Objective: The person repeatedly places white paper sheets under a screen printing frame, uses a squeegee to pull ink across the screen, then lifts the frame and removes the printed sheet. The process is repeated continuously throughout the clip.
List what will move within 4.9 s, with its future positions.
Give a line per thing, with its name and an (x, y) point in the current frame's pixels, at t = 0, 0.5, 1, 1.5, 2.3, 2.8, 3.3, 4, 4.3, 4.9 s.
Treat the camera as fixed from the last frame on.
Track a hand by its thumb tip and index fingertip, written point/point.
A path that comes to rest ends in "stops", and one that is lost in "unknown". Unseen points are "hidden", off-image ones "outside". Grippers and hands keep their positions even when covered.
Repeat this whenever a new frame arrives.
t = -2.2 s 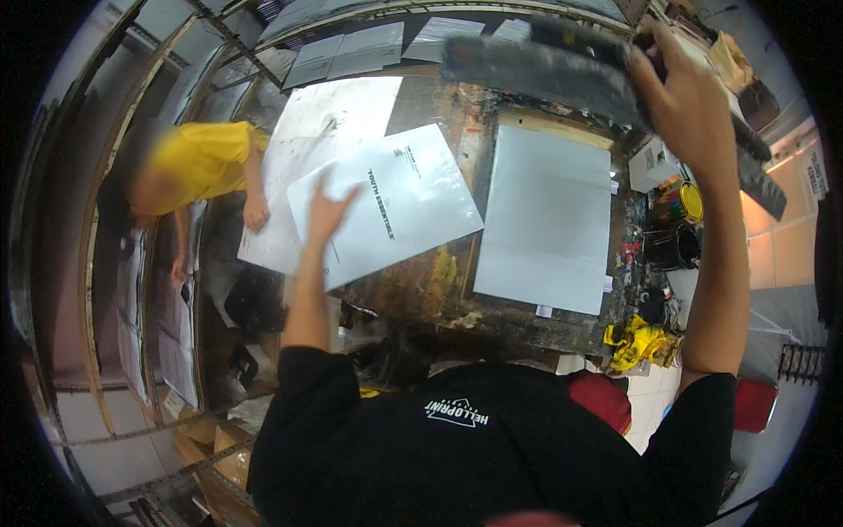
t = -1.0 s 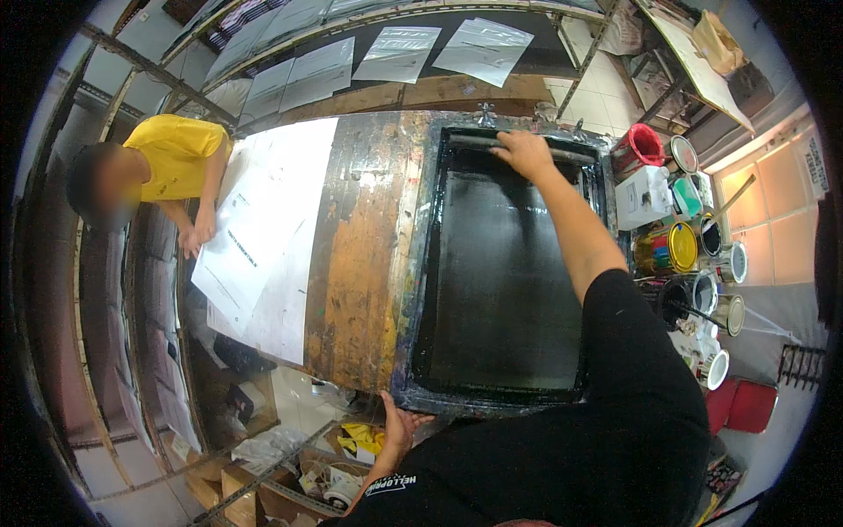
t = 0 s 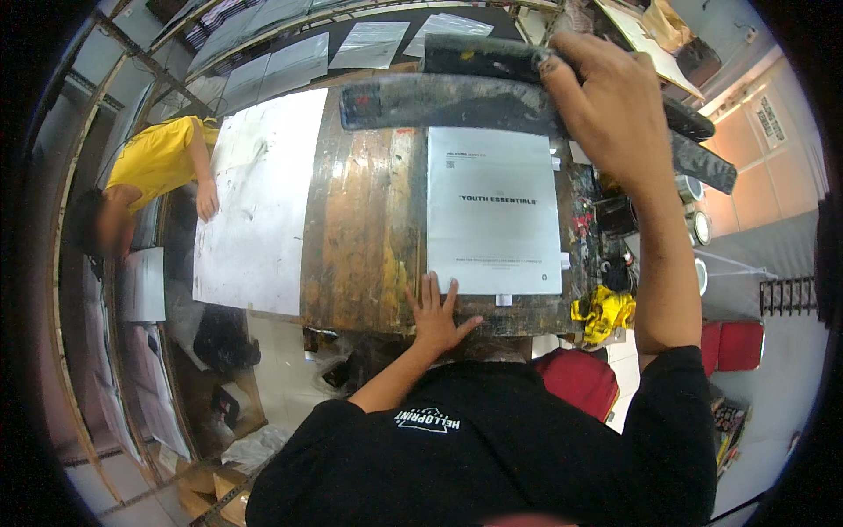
screen printing frame: (540, 105) outside (512, 61) (495, 199) (487, 208) (513, 196) (503, 98) (517, 52) (531, 81) (496, 200)
ink-stained squeegee: (573, 72) (570, 46) (567, 22) (505, 301) (491, 131) (539, 266) (560, 210) (588, 104) (596, 53) (502, 303)
white paper sheet: (493, 211) (510, 175) (314, 217) (276, 224) (276, 224) (276, 224) hidden hidden hidden hidden
white paper sheet: hidden hidden (492, 207) (492, 207) (492, 207) (492, 207) (492, 207) (379, 230) (334, 203) (273, 176)
left hand: (480, 320)/(451, 275) (440, 259)/(423, 233) (257, 229)/(231, 210) (376, 298)/(416, 304) (375, 319)/(398, 324) (339, 308)/(391, 282) (481, 323)/(451, 280) (290, 257)/(277, 235) (306, 205)/(282, 186) (389, 300)/(425, 307)
right hand: (543, 67)/(555, 53) outside (550, 21)/outside (484, 310)/(490, 292) (467, 137)/(474, 126) (512, 267)/(530, 241) (560, 51)/(585, 69) (558, 17)/(579, 37) (559, 48)/(578, 34) (481, 314)/(483, 291)

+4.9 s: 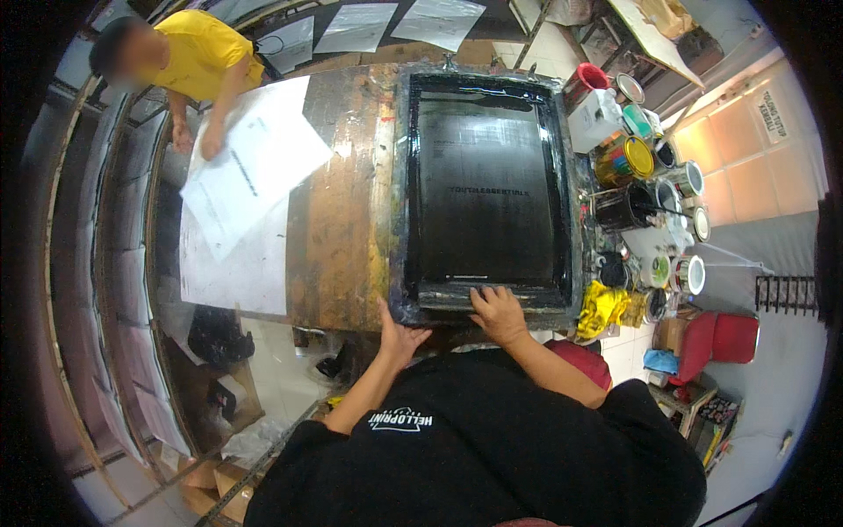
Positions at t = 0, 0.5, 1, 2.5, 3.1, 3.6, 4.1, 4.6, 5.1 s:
screen printing frame: (487, 191) (485, 196) (494, 186) (517, 57) (491, 191) (478, 197) (484, 189) (521, 148) outside
ink-stained squeegee: (493, 299) (487, 99) (514, 269) (584, 24) (498, 301) (479, 130) (500, 207) (577, 143) outside
white paper sheet: hidden hidden hidden (306, 205) (273, 175) (273, 175) (273, 175) hidden hidden
white paper sheet: hidden hidden hidden (486, 223) (486, 223) (486, 223) (486, 223) (486, 223) (484, 195)
left hand: (377, 297)/(414, 302) (369, 314)/(408, 315) (364, 312)/(410, 307) (230, 230)/(217, 214) (373, 297)/(410, 299) (368, 309)/(395, 315) (367, 315)/(387, 311) (443, 285)/(425, 225) (484, 300)/(452, 261)
right hand: (472, 311)/(473, 287) (459, 104)/(470, 99) (481, 268)/(497, 245) (547, 4)/outside (474, 312)/(478, 292) (457, 139)/(460, 125) (473, 217)/(483, 201) (543, 149)/(566, 127) outside

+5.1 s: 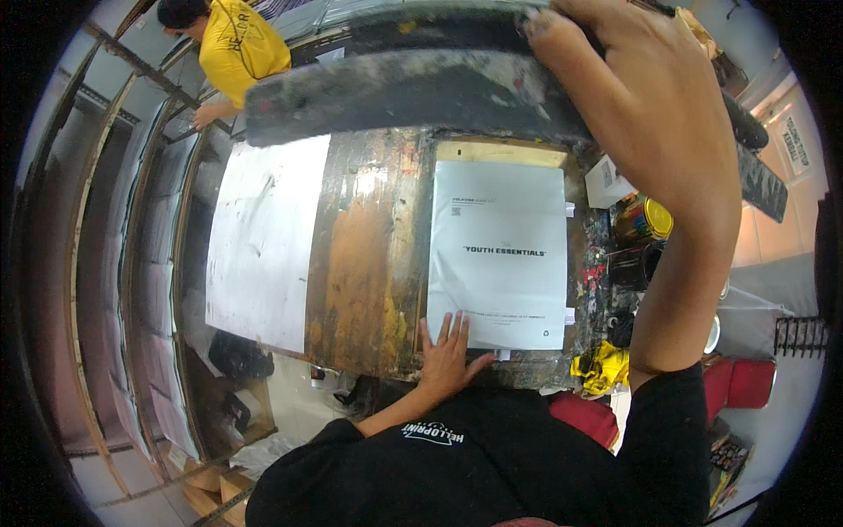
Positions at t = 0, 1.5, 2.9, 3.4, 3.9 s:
screen printing frame: (494, 90) (500, 251) (495, 210) (509, 107) (479, 229)
ink-stained squeegee: (580, 37) (506, 238) (573, 168) (552, 192) (537, 209)
white paper sheet: (499, 256) (332, 221) (332, 221) hidden hidden
white paper sheet: hidden hidden (469, 321) (477, 257) (293, 254)
left hand: (491, 357)/(464, 316) (389, 355)/(416, 365) (481, 374)/(454, 330) (381, 314)/(370, 292) (361, 313)/(345, 261)
right hand: (562, 26)/(588, 41) (489, 247)/(490, 226) (553, 170)/(576, 141) (512, 90)/(573, 85) (538, 239)/(555, 170)

